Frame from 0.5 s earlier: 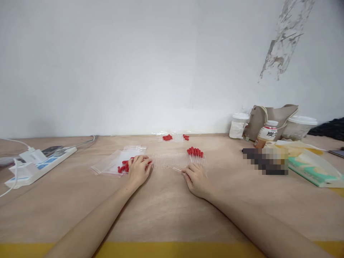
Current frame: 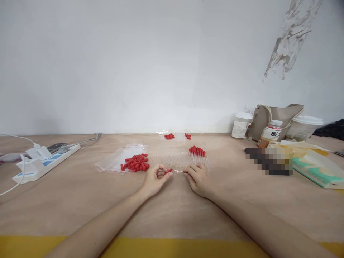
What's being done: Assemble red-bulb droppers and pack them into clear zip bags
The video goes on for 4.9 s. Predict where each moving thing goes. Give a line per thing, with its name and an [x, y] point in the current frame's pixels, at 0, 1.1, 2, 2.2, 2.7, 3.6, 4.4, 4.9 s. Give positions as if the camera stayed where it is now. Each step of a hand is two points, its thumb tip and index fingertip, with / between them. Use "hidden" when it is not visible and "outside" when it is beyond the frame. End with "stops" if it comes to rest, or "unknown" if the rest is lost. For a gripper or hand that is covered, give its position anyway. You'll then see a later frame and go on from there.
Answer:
red rubber bulb: [169, 171] [170, 178] [174, 173] [198, 145] [201, 151] [204, 153] hidden hidden
clear glass dropper tube: [180, 171] [181, 177] [185, 175] [204, 153] [205, 160] hidden hidden hidden
clear glass dropper tube: hidden hidden hidden hidden hidden [208, 162] [190, 162] [190, 164]
left hand: [171, 173]/[167, 173] [174, 179]/[176, 182] [171, 181]/[176, 173] [169, 181]/[173, 172] [170, 181]/[174, 177] [170, 181]/[174, 178] [146, 171]/[149, 166] [153, 166]/[155, 163]
right hand: [187, 174]/[183, 173] [187, 177]/[183, 179] [188, 178]/[189, 180] [203, 155]/[201, 158] [198, 153]/[199, 152] [209, 158]/[212, 158] [196, 166]/[193, 163] [194, 167]/[191, 167]

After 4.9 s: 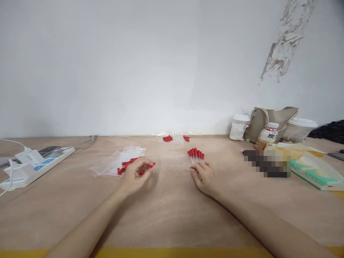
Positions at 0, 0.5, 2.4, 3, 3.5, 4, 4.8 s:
red rubber bulb: [151, 166] [170, 178] [152, 162] [178, 151] [205, 154] [203, 155] hidden
clear glass dropper tube: [189, 167] [181, 174] [165, 162] [185, 157] [208, 163] hidden hidden
left hand: [152, 170]/[154, 167] [170, 184]/[173, 175] [157, 163]/[158, 163] [167, 175]/[164, 162] [170, 183]/[172, 181] [168, 180]/[169, 180] [155, 166]/[159, 160]
right hand: [193, 170]/[191, 171] [189, 177]/[185, 178] [226, 173]/[218, 164] [188, 159]/[189, 165] [207, 159]/[206, 160] [204, 152]/[205, 152] [190, 171]/[186, 170]

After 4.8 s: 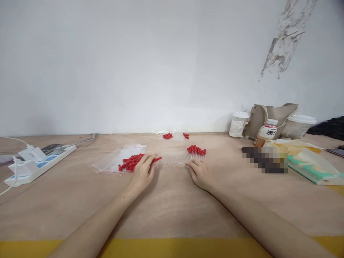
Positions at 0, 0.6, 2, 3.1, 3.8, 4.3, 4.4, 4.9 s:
red rubber bulb: [157, 159] [169, 169] [169, 178] [208, 152] stops
clear glass dropper tube: [183, 165] [179, 167] [178, 177] [211, 160] hidden hidden hidden hidden
left hand: [155, 162]/[159, 157] [168, 172]/[172, 167] [173, 179]/[174, 181] [168, 177]/[170, 176] stops
right hand: [189, 167]/[185, 166] [185, 169]/[181, 169] [180, 177]/[180, 181] [209, 157]/[210, 157] [205, 158]/[203, 160] [203, 159]/[205, 162] [202, 159]/[205, 162] [204, 153]/[204, 155]

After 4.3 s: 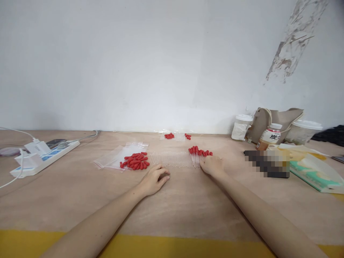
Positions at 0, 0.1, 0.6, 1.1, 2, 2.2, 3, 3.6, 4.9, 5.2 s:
red rubber bulb: hidden hidden hidden hidden [168, 175] [168, 174] [171, 173] [169, 174] [203, 144] [208, 153]
clear glass dropper tube: hidden hidden [203, 161] [180, 168] [182, 168] [181, 171] [179, 174] [179, 174] [208, 151] [210, 161]
left hand: [168, 177]/[170, 176] [168, 177]/[170, 176] [168, 176]/[170, 175] [151, 163]/[150, 162] [166, 178]/[173, 176] [171, 177]/[174, 173] [173, 174]/[176, 175] [173, 175]/[175, 176] [171, 175]/[171, 166] [171, 177]/[173, 173]
right hand: [204, 160]/[206, 164] [203, 161]/[206, 164] [205, 154]/[205, 157] [192, 170]/[185, 169] [188, 170]/[185, 170] [187, 172]/[184, 173] [185, 173]/[180, 174] [184, 175]/[182, 179] [205, 153]/[204, 154] [207, 156]/[207, 154]

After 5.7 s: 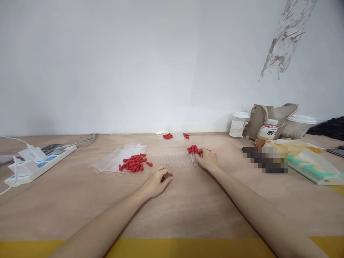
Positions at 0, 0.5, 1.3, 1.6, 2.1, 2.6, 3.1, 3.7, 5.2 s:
clear glass dropper tube: hidden hidden hidden hidden [191, 159] [191, 159] [184, 174] [183, 174] [177, 172]
left hand: [171, 178]/[173, 177] [172, 178]/[174, 177] [171, 177]/[174, 177] [172, 177]/[173, 177] [171, 177]/[173, 176] [148, 157]/[148, 158] [152, 165]/[152, 166] [147, 162]/[154, 162] [171, 174]/[173, 174]
right hand: [196, 154]/[199, 153] [203, 154]/[203, 153] [199, 156]/[196, 156] [195, 157]/[194, 158] [193, 160]/[195, 163] [195, 158]/[195, 160] [195, 172]/[190, 173] [185, 174]/[184, 170] [183, 173]/[179, 178]

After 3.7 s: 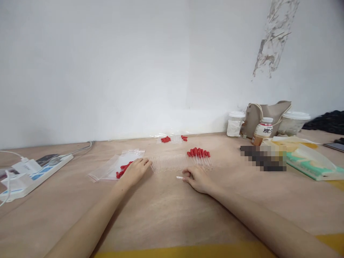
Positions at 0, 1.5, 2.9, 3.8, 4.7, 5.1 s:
clear glass dropper tube: hidden hidden hidden hidden [188, 159] [186, 170]
left hand: [145, 167]/[152, 167] [170, 179]/[172, 179] [171, 183]/[173, 184] [168, 184]/[172, 182] [168, 183]/[172, 182] [155, 167]/[154, 170]
right hand: [184, 178]/[183, 173] [182, 177]/[178, 182] [182, 181]/[181, 183] [193, 157]/[194, 157] [190, 159]/[193, 164] [197, 173]/[192, 170]

